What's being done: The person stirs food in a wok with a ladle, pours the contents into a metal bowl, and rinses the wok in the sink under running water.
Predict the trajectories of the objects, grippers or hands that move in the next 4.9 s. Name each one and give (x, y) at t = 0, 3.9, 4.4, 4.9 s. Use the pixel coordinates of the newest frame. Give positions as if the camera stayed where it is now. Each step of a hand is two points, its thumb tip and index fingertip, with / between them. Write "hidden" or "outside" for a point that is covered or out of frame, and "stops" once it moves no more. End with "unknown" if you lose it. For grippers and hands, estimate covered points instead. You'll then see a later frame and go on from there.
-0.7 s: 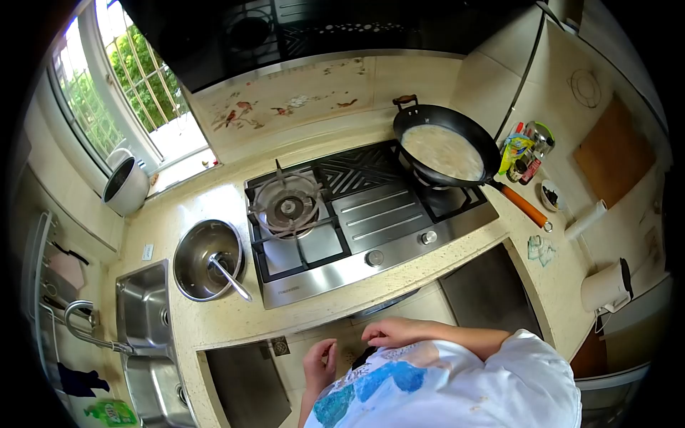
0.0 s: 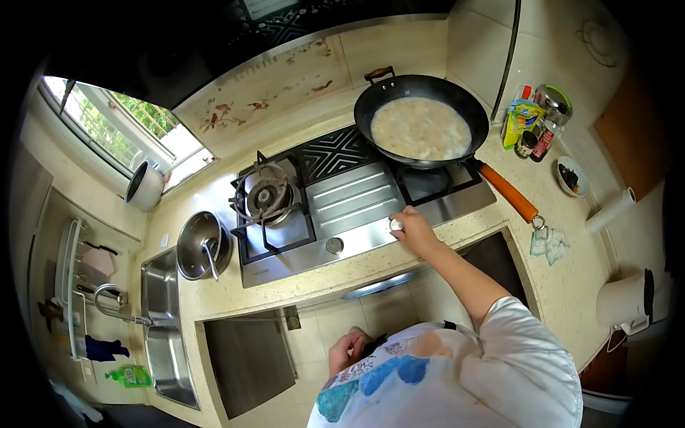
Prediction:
left hand: (363, 339)/(361, 336) (444, 328)/(444, 321) (431, 313)/(443, 318) (411, 315)/(421, 312)
right hand: (396, 233)/(394, 219) (413, 325)/(407, 322) (423, 304)/(401, 310) (422, 305)/(406, 308)

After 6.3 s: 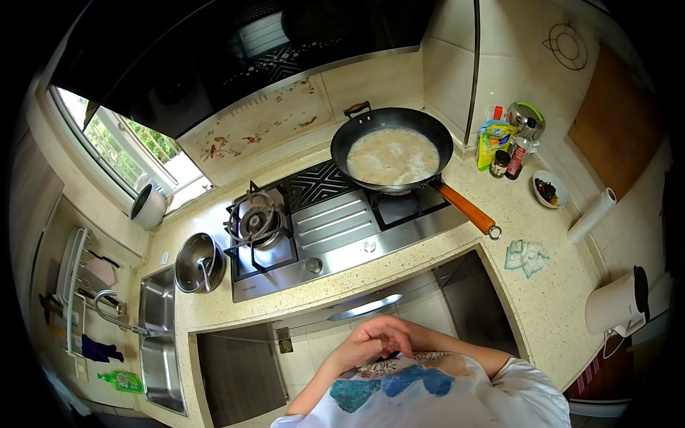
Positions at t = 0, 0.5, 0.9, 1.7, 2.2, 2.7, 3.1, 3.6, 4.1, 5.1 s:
steel ladle: (204, 274) (204, 274) (204, 274) (204, 274) (204, 274) (204, 274) (202, 276) (258, 262) (367, 157) (430, 124)
left hand: (385, 343)/(405, 329) (384, 345)/(405, 330) (394, 349)/(413, 334) (395, 349)/(413, 338) (344, 323)/(358, 320) (206, 301)/(219, 296) (205, 281)/(211, 282) (267, 308)/(277, 321) (343, 283)/(348, 287) (346, 243)/(349, 247)
right hand: (379, 330)/(368, 338) (379, 333)/(368, 337) (382, 323)/(371, 332) (381, 323)/(369, 338) (378, 315)/(373, 325) (356, 324)/(355, 333) (341, 333)/(340, 340) (294, 317)/(276, 295) (381, 173)/(382, 168) (438, 112)/(440, 124)

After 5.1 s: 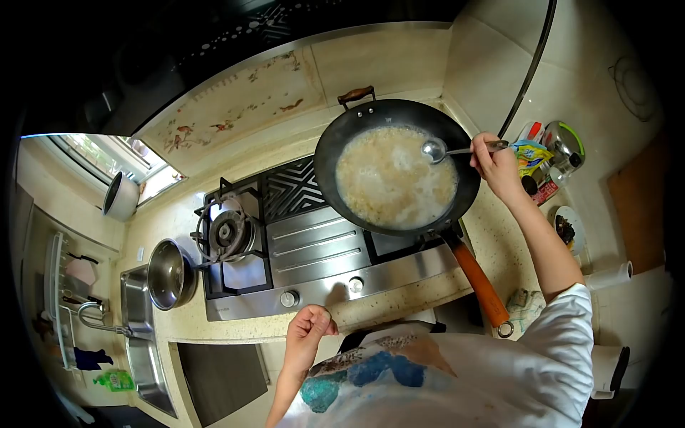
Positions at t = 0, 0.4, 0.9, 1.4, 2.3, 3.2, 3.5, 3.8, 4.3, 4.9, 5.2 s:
steel ladle: (460, 151) (444, 143) (447, 153) (443, 158) (443, 159) (432, 146) (423, 145) (430, 155) (435, 178) (413, 181) (399, 172)
left hand: (324, 315)/(327, 319) (315, 312)/(319, 315) (310, 309)/(315, 314) (348, 295)/(347, 280) (356, 294)/(351, 274) (322, 318)/(314, 304) (323, 321)/(316, 310) (325, 322)/(319, 313) stops
right hand: (476, 138)/(474, 153) (457, 141)/(456, 150) (464, 145)/(462, 158) (465, 142)/(461, 157) (461, 142)/(458, 159) (456, 127)/(451, 140) (449, 130)/(443, 140) (457, 138)/(451, 149) (466, 157)/(459, 171) (441, 158)/(436, 171) (424, 151)/(420, 161)

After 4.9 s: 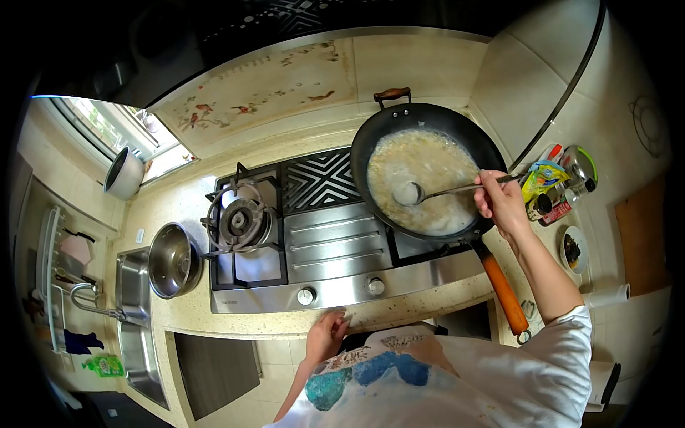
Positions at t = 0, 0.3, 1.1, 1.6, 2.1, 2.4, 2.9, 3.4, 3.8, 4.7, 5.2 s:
steel ladle: (455, 189) (442, 179) (462, 164) (506, 181) (504, 199) (498, 209) (478, 214) (473, 189) (472, 187) (477, 199) (479, 172)
large steel bowl: (174, 260) (174, 260) (174, 260) (174, 260) (174, 260) (174, 260) (174, 260) (174, 260) (174, 260) (173, 274) (327, 283)
left hand: (347, 324)/(342, 316) (343, 325)/(338, 315) (344, 322)/(341, 313) (353, 322)/(350, 312) (361, 326)/(357, 318) (363, 328)/(359, 320) (367, 334)/(363, 326) (346, 350)/(340, 343) (210, 318)/(210, 316) (165, 317)/(165, 326) (286, 318)/(276, 329)
right hand: (484, 171)/(478, 182) (468, 162)/(462, 171) (491, 155)/(482, 160) (536, 176)/(526, 180) (538, 189)/(529, 197) (532, 195)/(524, 205) (514, 192)/(506, 204) (513, 169)/(507, 178) (518, 174)/(512, 180) (524, 192)/(516, 195) (533, 152)/(524, 159)

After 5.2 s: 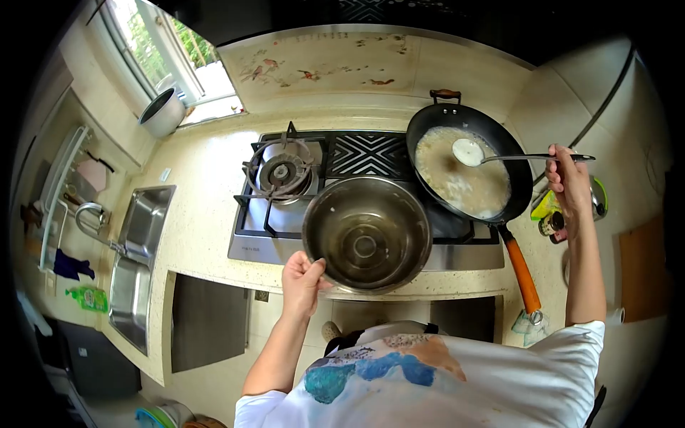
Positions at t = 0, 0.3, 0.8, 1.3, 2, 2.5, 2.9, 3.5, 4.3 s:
steel ladle: (517, 156) (483, 147) (254, 191) (132, 255) (112, 243) (115, 245) (110, 253) (105, 265) (109, 298)
large steel bowl: (366, 235) (369, 230) (247, 263) (152, 292) (139, 262) stops
small sink strainer basket: hidden hidden (151, 304) (151, 304) (151, 304) (151, 304) (153, 303) (133, 321) (113, 321)
left hand: (322, 258)/(309, 267) (329, 258)/(319, 267) (221, 302)/(217, 308) (146, 320)/(145, 326) (135, 289)/(136, 292) (145, 311)/(147, 311) (158, 312)/(161, 311) (139, 321)/(142, 321) (116, 328)/(117, 329)
right hand: (559, 146)/(551, 151) (531, 121)/(525, 131) (274, 130)/(281, 147) (125, 221)/(130, 231) (109, 219)/(112, 227) (108, 219)/(112, 226) unknown

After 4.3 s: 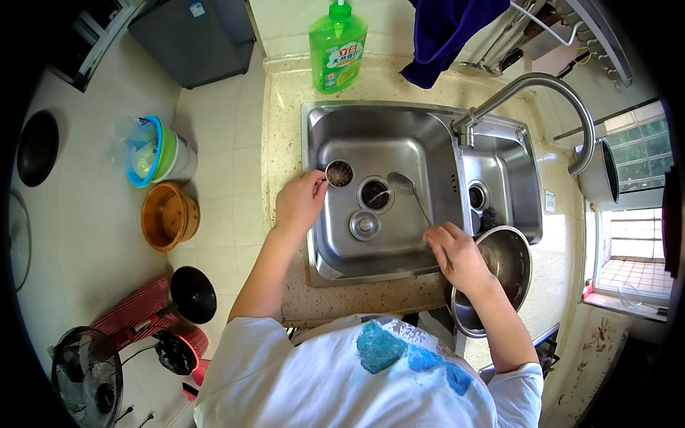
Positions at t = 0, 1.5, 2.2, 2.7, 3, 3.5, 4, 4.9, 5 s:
steel ladle: (421, 208) (496, 413) outside outside outside outside outside outside outside
large steel bowl: (496, 278) (487, 316) outside outside outside outside outside stops
left hand: (327, 183)/(323, 179) (451, 311)/(448, 307) outside outside outside outside outside stops
right hand: (436, 244)/(431, 236) (493, 427)/(485, 424) outside outside outside outside outside unknown

